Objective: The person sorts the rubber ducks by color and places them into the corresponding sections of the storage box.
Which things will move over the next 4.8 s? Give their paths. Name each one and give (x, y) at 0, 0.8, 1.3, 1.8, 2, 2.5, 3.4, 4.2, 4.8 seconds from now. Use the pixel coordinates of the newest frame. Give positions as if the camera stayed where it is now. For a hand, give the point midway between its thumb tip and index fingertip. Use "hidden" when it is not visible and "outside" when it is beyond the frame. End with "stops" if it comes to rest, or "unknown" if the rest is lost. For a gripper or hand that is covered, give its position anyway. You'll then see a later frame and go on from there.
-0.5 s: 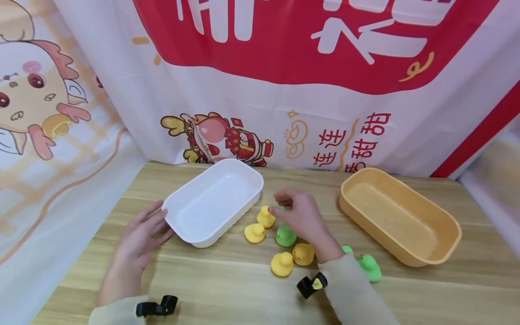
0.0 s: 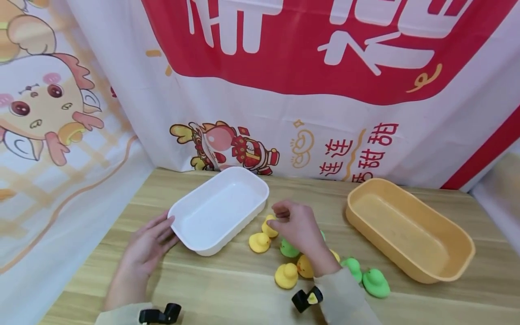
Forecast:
yellow rubber duck: (270, 226) (270, 225) (268, 226) (269, 225) (270, 225) (269, 226) (270, 212) (208, 215) (198, 223)
right hand: (267, 214) (268, 218) (267, 217) (268, 218) (268, 217) (265, 220) (268, 206) (204, 209) (192, 216)

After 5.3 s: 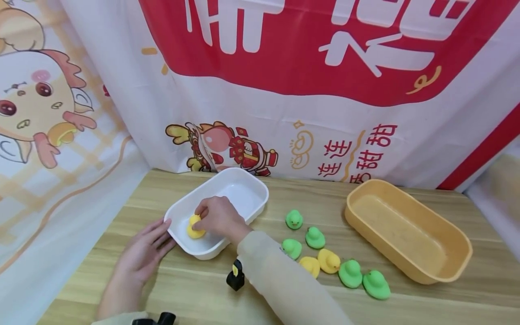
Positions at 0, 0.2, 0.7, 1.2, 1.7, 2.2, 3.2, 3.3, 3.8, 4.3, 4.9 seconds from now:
right hand: (191, 221) (191, 222) (188, 208) (202, 199) (243, 206) (278, 217) (296, 216) (293, 218) (260, 233) (254, 241) (258, 237)

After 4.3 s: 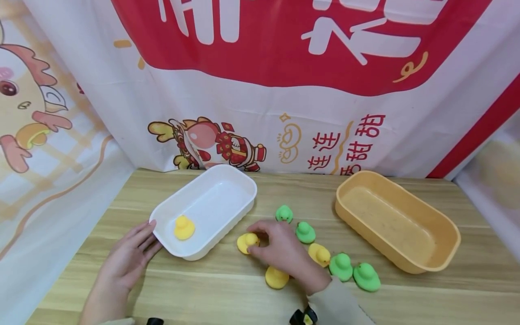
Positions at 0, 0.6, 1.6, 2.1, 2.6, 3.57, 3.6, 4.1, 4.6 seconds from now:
yellow rubber duck: (248, 243) (248, 238) (251, 233) (251, 235) (248, 229) (234, 208) (233, 207) (217, 201) (204, 204)
right hand: (243, 239) (246, 236) (248, 230) (249, 231) (247, 225) (232, 204) (232, 204) (215, 197) (202, 201)

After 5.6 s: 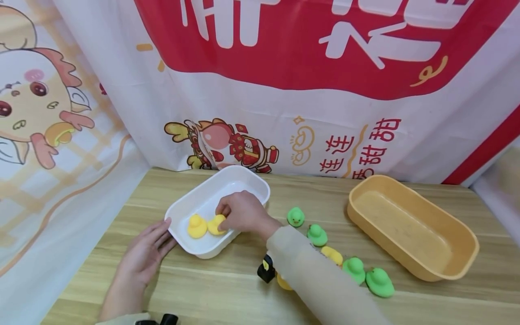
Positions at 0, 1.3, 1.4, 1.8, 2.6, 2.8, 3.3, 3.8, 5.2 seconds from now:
right hand: (214, 222) (207, 214) (207, 212) (210, 205) (247, 211) (263, 219) (288, 237) (300, 251) (298, 267)

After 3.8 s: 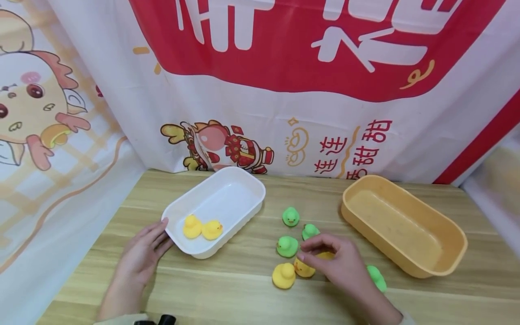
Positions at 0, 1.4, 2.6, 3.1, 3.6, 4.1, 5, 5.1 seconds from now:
yellow rubber duck: (305, 266) (305, 266) (305, 259) (305, 257) (313, 249) (311, 244) (264, 212) (261, 210)
right hand: (295, 250) (292, 265) (298, 254) (298, 252) (306, 243) (304, 239) (257, 209) (254, 206)

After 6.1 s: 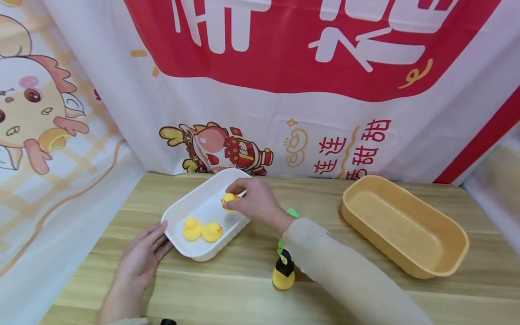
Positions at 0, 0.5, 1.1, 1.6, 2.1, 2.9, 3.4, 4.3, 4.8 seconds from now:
yellow rubber duck: (231, 202) (226, 202) (209, 209) (210, 212) stops
right hand: (221, 198) (216, 199) (201, 207) (201, 209) (202, 210) (200, 208) (196, 192) (248, 204) (283, 231)

